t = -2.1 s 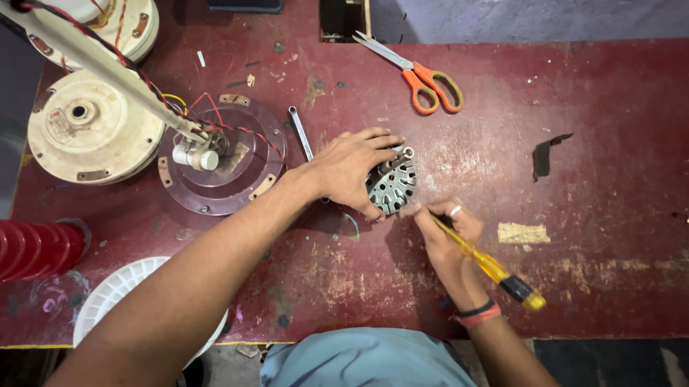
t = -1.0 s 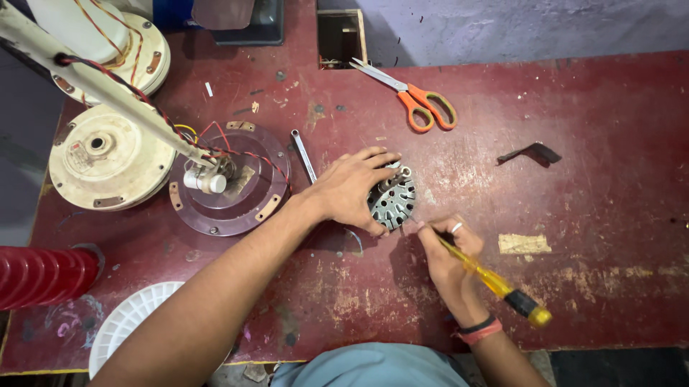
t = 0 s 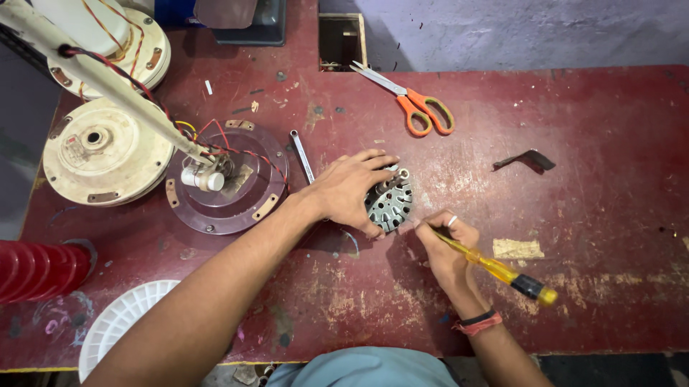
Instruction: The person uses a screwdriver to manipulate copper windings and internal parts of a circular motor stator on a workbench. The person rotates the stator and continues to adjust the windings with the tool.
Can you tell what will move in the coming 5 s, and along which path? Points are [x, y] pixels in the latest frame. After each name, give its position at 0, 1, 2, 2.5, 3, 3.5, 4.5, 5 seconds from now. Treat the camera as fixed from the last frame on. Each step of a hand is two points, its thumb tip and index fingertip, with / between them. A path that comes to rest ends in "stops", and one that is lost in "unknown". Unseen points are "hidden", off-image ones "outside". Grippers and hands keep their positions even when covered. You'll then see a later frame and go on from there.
round slotted metal motor stator: [386, 202] [387, 201] [386, 199] [379, 200] [381, 200] [381, 199] [380, 200] [370, 201]
yellow screwdriver with black tape: [491, 266] [491, 261] [494, 270] [486, 254] [504, 181] [492, 158] [504, 175] [503, 191]
left hand: [372, 237]/[393, 177] [373, 235]/[397, 174] [384, 237]/[389, 168] [381, 238]/[379, 155] [396, 232]/[380, 153] [397, 232]/[379, 157] [393, 232]/[382, 155] [359, 223]/[364, 147]
right hand: [420, 223]/[422, 228] [419, 222]/[422, 226] [427, 217]/[431, 212] [422, 211]/[425, 201] [427, 171]/[425, 178] [421, 173]/[435, 173] [434, 171]/[445, 175] [440, 175]/[442, 179]

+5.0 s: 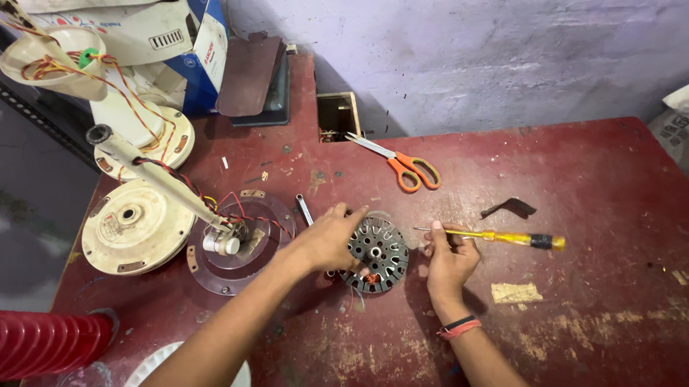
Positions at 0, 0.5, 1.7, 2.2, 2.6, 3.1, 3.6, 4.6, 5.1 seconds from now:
yellow screwdriver with black tape: [497, 236] [494, 234] [487, 228] [489, 226] [497, 228] [484, 260] [478, 225] [474, 222] [471, 224]
left hand: [364, 277]/[364, 205] outside/[356, 362] outside [332, 349]/[346, 349] [325, 244]/[331, 242] [367, 278]/[381, 211] [392, 289]/[388, 211] stops
right hand: [437, 225]/[439, 228] [438, 227]/[435, 228] [430, 227]/[429, 228] [432, 226]/[431, 228] [438, 225]/[433, 229] [417, 240]/[419, 241] [413, 237]/[415, 237] [409, 238]/[414, 231] [406, 238]/[410, 232]

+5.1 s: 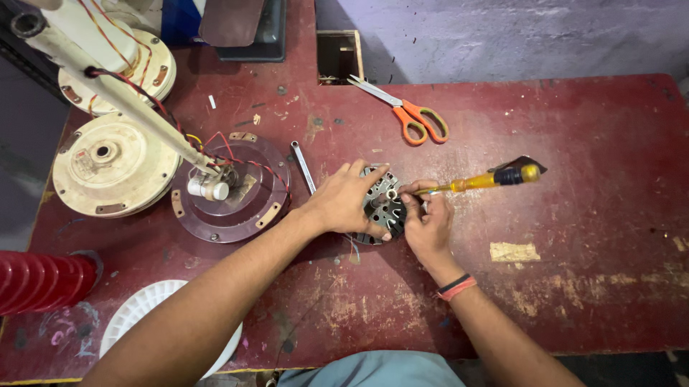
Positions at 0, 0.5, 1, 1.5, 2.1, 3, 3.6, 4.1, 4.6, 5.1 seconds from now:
yellow screwdriver with black tape: [474, 183] [470, 182] [475, 180] [478, 180] [469, 183] [464, 184] [466, 186] [453, 196] [457, 190] [520, 241]
right hand: [404, 194]/[409, 188] [404, 193]/[406, 191] [409, 190]/[414, 185] [411, 189]/[414, 186] [402, 192]/[406, 187] [400, 195]/[404, 189] [405, 192]/[408, 191] [399, 198]/[398, 194] [403, 197]/[405, 192] [450, 228]/[451, 224]

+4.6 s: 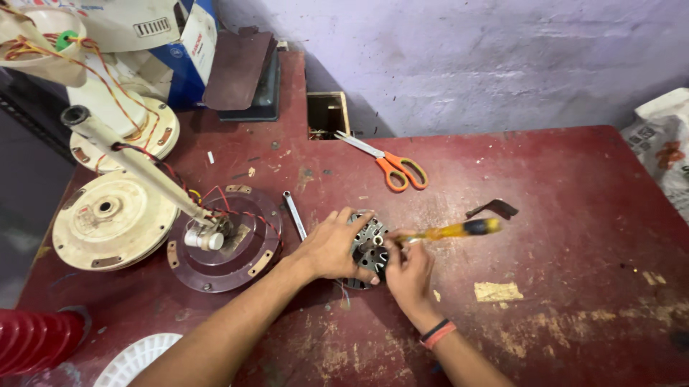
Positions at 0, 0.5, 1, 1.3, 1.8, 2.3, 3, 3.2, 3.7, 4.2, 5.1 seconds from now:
yellow screwdriver with black tape: [441, 232] [505, 280] [489, 266] [474, 250] [460, 236] [458, 230] [460, 223] [456, 226] [458, 223] [459, 220] [453, 210]
left hand: [374, 286]/[372, 210] [372, 283]/[362, 209] [368, 284]/[355, 217] [364, 290]/[369, 208] [370, 284]/[371, 222] stops
right hand: [391, 241]/[393, 236] [438, 269]/[439, 266] [416, 254]/[422, 250] [407, 250]/[411, 246] [398, 247]/[401, 242] [398, 246]/[401, 241] [399, 237]/[402, 234] [397, 239]/[400, 235] [398, 236]/[400, 234] [399, 234]/[404, 231] [396, 230]/[403, 231]

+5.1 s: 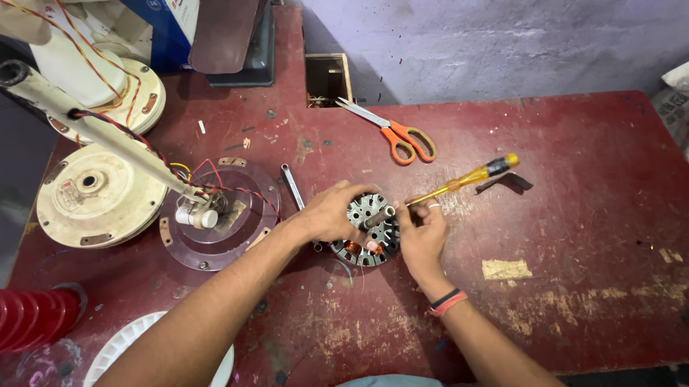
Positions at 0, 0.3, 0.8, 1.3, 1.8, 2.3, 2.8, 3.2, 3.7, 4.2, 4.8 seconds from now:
round slotted metal motor stator: [366, 229] [366, 230] [365, 229] [364, 230] [365, 229] [364, 227] [389, 215] [369, 210] [374, 208] [367, 216] [386, 223]
yellow screwdriver with black tape: [461, 183] [465, 186] [464, 187] [458, 187] [475, 198] [466, 204] [510, 233] [470, 244] [493, 250] [527, 238] [506, 163]
left hand: [371, 253]/[376, 192] [370, 252]/[375, 191] [370, 252]/[375, 192] [369, 253]/[373, 191] [361, 248]/[374, 190] [355, 204]/[357, 195] [375, 207]/[393, 196] [367, 199]/[389, 164] [371, 193]/[368, 190] [357, 174]/[370, 190] [373, 177]/[389, 178]
right hand: [399, 204]/[407, 204] [401, 203]/[409, 206] [400, 205]/[407, 206] [394, 207]/[402, 207] [422, 201]/[428, 202] [426, 217]/[420, 221] [444, 246]/[438, 242] [399, 261]/[394, 260] [421, 255]/[419, 256] [451, 233]/[445, 232] [430, 188]/[433, 189]

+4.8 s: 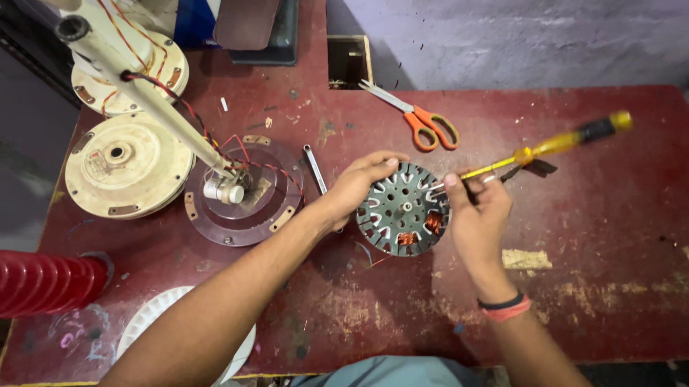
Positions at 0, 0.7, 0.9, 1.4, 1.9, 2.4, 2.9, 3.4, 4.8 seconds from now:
yellow screwdriver with black tape: [532, 153] [527, 146] [528, 156] [513, 119] [488, 114] [505, 121] [503, 117] [496, 119] [497, 120]
left hand: [394, 163]/[409, 165] [393, 157]/[406, 140] [405, 212]/[416, 135] [383, 246]/[399, 131] [387, 242]/[398, 133] [391, 241]/[404, 140] [389, 243]/[405, 145] [381, 242]/[403, 145] [374, 243]/[403, 151]
right hand: [451, 176]/[453, 177] [451, 163]/[456, 166] [453, 167]/[456, 169] [442, 146]/[446, 147] [426, 155]/[430, 149] [435, 154]/[440, 150] [436, 156]/[440, 152] [433, 159]/[437, 153] [431, 161]/[436, 159]

